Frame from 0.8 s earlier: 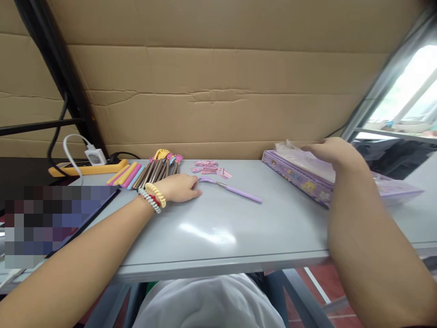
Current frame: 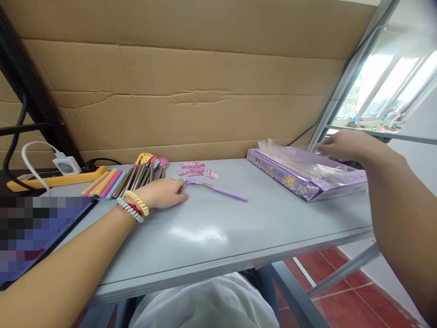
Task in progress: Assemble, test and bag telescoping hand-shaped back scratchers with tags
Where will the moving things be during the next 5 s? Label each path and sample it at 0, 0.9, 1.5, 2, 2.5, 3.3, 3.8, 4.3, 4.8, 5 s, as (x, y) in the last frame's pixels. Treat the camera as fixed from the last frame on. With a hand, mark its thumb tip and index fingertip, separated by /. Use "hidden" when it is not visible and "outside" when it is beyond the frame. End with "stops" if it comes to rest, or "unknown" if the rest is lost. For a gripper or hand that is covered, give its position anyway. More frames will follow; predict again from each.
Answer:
purple hand-shaped back scratcher: (216, 189) (216, 189) (216, 189) (216, 181) (217, 166) (220, 164) (220, 162) (216, 166) (218, 164) (216, 171)
clear plastic bag: hidden (190, 178) (191, 183) (184, 187) (181, 154) (187, 157) (188, 155) (178, 154) (176, 159) (174, 159)
left hand: (189, 196)/(179, 196) (191, 188)/(189, 176) (179, 183)/(186, 176) (178, 174)/(181, 171) (175, 160)/(179, 158) (186, 166)/(190, 167) (186, 165)/(187, 166) (192, 170)/(175, 182) (197, 172)/(194, 176) (198, 172)/(197, 181)
right hand: (321, 150)/(322, 154) (206, 190)/(202, 193) (208, 185)/(213, 187) (219, 186)/(221, 187) (214, 172)/(219, 177) (210, 168)/(215, 175) (214, 170)/(218, 164) (213, 173)/(211, 173) (212, 172)/(212, 175) (212, 175)/(209, 176)

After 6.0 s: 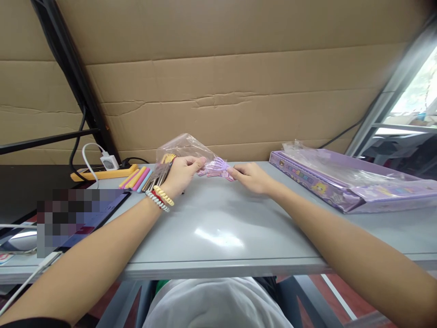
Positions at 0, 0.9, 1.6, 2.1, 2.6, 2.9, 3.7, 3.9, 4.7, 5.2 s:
purple hand-shaped back scratcher: (229, 170) (223, 173) (210, 166) (208, 166) (201, 168) (193, 163) (195, 167) (203, 166) (191, 154) (196, 165)
clear plastic bag: (186, 149) (192, 156) (177, 155) (170, 153) (171, 150) (168, 146) (179, 152) (198, 159) (181, 146) (191, 163)
left hand: (208, 159)/(207, 169) (217, 165)/(215, 162) (213, 166)/(211, 173) (199, 150)/(198, 154) (220, 171)/(223, 171) (210, 163)/(211, 171) (210, 161)/(211, 177) (223, 176)/(219, 187) (214, 161)/(217, 178) (205, 156)/(208, 172)
right hand: (227, 170)/(235, 183) (220, 183)/(221, 155) (223, 178)/(224, 185) (223, 180)/(225, 185) (223, 189)/(216, 171) (224, 191)/(212, 168) (217, 195)/(216, 192) (213, 197)/(216, 191) (217, 187)/(221, 182) (224, 181)/(220, 186)

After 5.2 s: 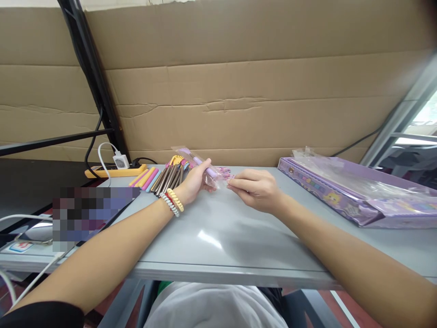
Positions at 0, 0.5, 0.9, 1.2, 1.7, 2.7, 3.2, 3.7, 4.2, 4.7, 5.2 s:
purple hand-shaped back scratcher: (205, 168) (201, 161) (211, 161) (211, 161) (225, 176) (235, 166) (232, 174) (213, 159) (217, 168) (219, 170) (215, 159)
clear plastic bag: (200, 165) (196, 159) (206, 154) (204, 149) (224, 168) (242, 160) (238, 170) (220, 154) (225, 164) (227, 167) (223, 154)
small pink paper tag: hidden hidden hidden hidden hidden hidden hidden (234, 180) (240, 181) (238, 181) (240, 172)
left hand: (214, 159)/(216, 175) (221, 166)/(221, 181) (232, 180)/(228, 192) (235, 193)/(231, 199) (238, 216)/(225, 221) (218, 182)/(213, 182) (217, 187)/(213, 187) (198, 169)/(196, 174) (202, 175)/(200, 177) (204, 176)/(203, 178) (200, 167)/(199, 172)
right hand: (233, 185)/(228, 190) (228, 194)/(223, 193) (226, 191)/(225, 193) (225, 195)/(229, 190) (225, 206)/(217, 178) (264, 151)/(270, 149) (264, 152)/(269, 159) (234, 190)/(232, 177) (239, 183)/(241, 180) (240, 182)/(238, 177) (246, 173)/(244, 176)

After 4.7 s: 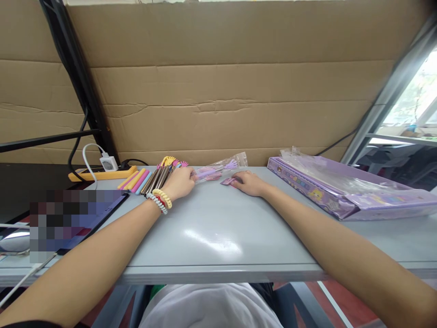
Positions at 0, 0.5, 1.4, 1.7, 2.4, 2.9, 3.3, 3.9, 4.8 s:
purple hand-shaped back scratcher: (210, 170) (207, 160) (210, 166) (211, 167) (216, 172) stops
clear plastic bag: (218, 168) (214, 154) (217, 161) (218, 162) (224, 168) stops
small pink paper tag: (230, 180) (231, 172) (237, 173) (259, 177) (254, 161) (259, 162) (259, 161) (254, 162) (250, 162)
left hand: (195, 177)/(195, 179) (192, 168)/(191, 173) (194, 173)/(193, 176) (194, 174)/(193, 177) (199, 177)/(197, 181) stops
right hand: (231, 182)/(230, 177) (237, 173)/(235, 176) (240, 172)/(241, 177) (247, 168)/(244, 170) (258, 161)/(259, 161) (258, 160)/(264, 159) (256, 161)/(266, 155) (251, 162)/(256, 157) (250, 165)/(255, 159)

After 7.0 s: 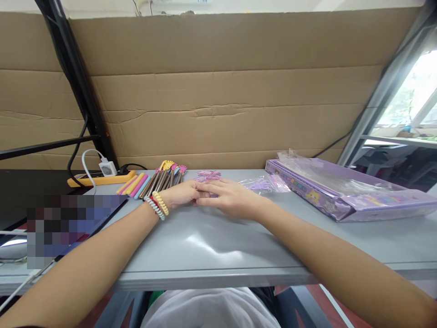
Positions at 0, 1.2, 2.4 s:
clear plastic bag: (257, 185) (259, 168) (261, 170)
right hand: (215, 199)/(198, 204) (262, 179)/(259, 172) (263, 179)/(265, 176)

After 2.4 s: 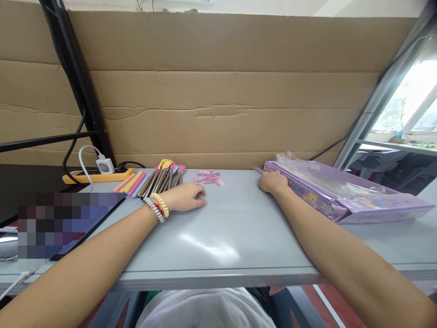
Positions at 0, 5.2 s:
clear plastic bag: (259, 171) (279, 188)
left hand: (207, 202)/(205, 199) (199, 197)/(194, 203)
right hand: (261, 180)/(263, 177) (326, 178)/(327, 174)

